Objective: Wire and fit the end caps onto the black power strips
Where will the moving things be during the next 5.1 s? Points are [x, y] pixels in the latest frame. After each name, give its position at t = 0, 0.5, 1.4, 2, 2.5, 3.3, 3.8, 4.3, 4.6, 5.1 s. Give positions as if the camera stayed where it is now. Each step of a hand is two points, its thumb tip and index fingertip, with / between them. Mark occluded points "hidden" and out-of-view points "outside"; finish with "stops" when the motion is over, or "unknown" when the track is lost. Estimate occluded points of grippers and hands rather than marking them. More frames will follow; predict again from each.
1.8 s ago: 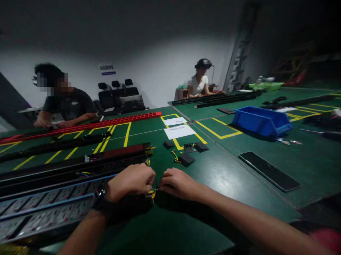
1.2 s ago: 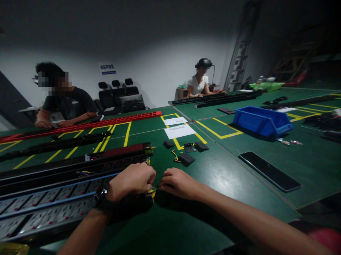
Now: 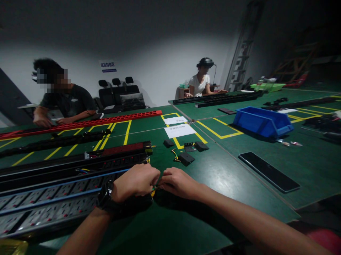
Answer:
left hand: [148, 186]/[153, 188] [151, 186]/[154, 188] [154, 185]/[150, 189] [154, 186]/[149, 189] [155, 189]/[149, 185] [157, 190]/[150, 183] [159, 189]/[151, 184] [158, 189]/[151, 184] stops
right hand: [160, 187]/[157, 187] [159, 186]/[156, 186] [166, 177]/[166, 179] [170, 169]/[170, 172] [190, 149]/[187, 149] [187, 154]/[185, 151] [188, 154]/[185, 153] [187, 154]/[184, 154] [190, 152]/[186, 149] [192, 149]/[188, 145]

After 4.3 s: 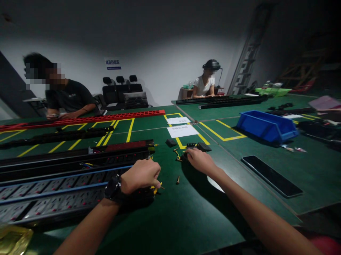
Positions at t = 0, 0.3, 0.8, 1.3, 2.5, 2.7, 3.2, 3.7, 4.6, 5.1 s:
black end cap with terminals: [192, 145] [192, 145] [192, 147] [190, 145] [161, 188] [162, 189] [162, 191] [162, 192] [160, 191] [159, 191]
left hand: [159, 187]/[153, 182] [159, 188]/[153, 183] [158, 186]/[157, 187] [157, 186]/[158, 186] [156, 185]/[159, 187] [157, 185]/[159, 187] [156, 185]/[159, 186] [156, 184]/[158, 186] [155, 185]/[159, 186] [152, 183]/[158, 185]
right hand: [189, 154]/[186, 154] [192, 152]/[188, 149] [194, 149]/[190, 145] [193, 143]/[189, 141] [168, 188]/[168, 186] [167, 187]/[168, 184] [165, 190]/[167, 187] [165, 189]/[166, 186] [163, 187]/[162, 183] [162, 186]/[162, 183]

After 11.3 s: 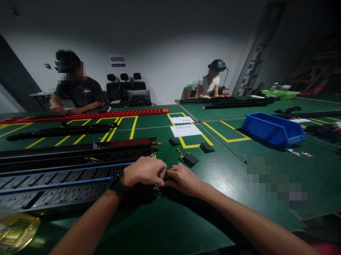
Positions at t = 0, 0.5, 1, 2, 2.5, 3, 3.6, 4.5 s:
left hand: [161, 185]/[160, 180] [162, 186]/[160, 180] [162, 186]/[158, 181] [162, 187]/[158, 181] [162, 186]/[158, 181] [162, 186]/[158, 180] [161, 181]/[158, 184] [154, 179]/[155, 177]
right hand: [165, 183]/[168, 182] [167, 182]/[168, 180] [169, 179]/[166, 180] [170, 180]/[167, 179] [170, 180]/[167, 179] [170, 181]/[167, 180] [170, 180]/[168, 181] [173, 180]/[166, 175]

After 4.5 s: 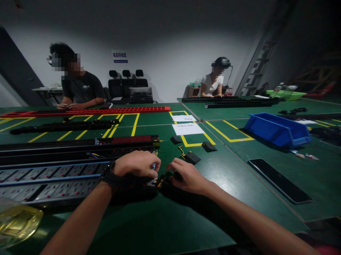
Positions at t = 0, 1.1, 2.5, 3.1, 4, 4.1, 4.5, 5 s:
short yellow wire: [183, 156] [183, 156] [183, 156] [183, 156] [177, 160] [177, 161] [174, 163] [179, 164]
left hand: [155, 176]/[156, 174] [155, 180]/[157, 186] [143, 160]/[148, 162] [144, 163]/[149, 164] [148, 163]/[151, 165] [148, 163]/[151, 165] [162, 163]/[162, 166] [179, 164]/[176, 163]
right hand: [175, 178]/[167, 173] [167, 179]/[165, 178] [168, 179]/[164, 172] [189, 157]/[186, 158] [181, 163]/[180, 164] [180, 163]/[179, 163] [176, 160]/[176, 162] [179, 161]/[181, 160]

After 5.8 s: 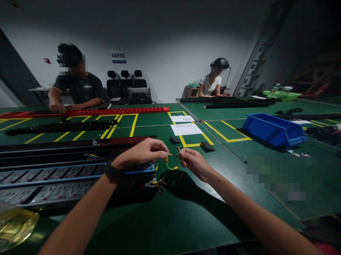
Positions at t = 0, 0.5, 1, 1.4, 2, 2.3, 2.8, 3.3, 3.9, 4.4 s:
short yellow wire: [169, 164] [159, 163] [158, 159] [157, 165] stops
left hand: [169, 156]/[168, 158] [165, 154]/[162, 156] [158, 159]/[156, 157] [151, 163]/[154, 163] [152, 163]/[154, 164] [151, 164]/[153, 164] [156, 165]/[154, 164] [156, 164]/[157, 165] stops
right hand: [178, 153]/[181, 158] [177, 154]/[180, 160] [177, 155]/[179, 160] [176, 156]/[179, 161] [175, 158]/[178, 163] [174, 159]/[178, 164] [174, 160]/[179, 165] [175, 157]/[178, 163] [191, 143]/[193, 143] [186, 155]/[193, 156]

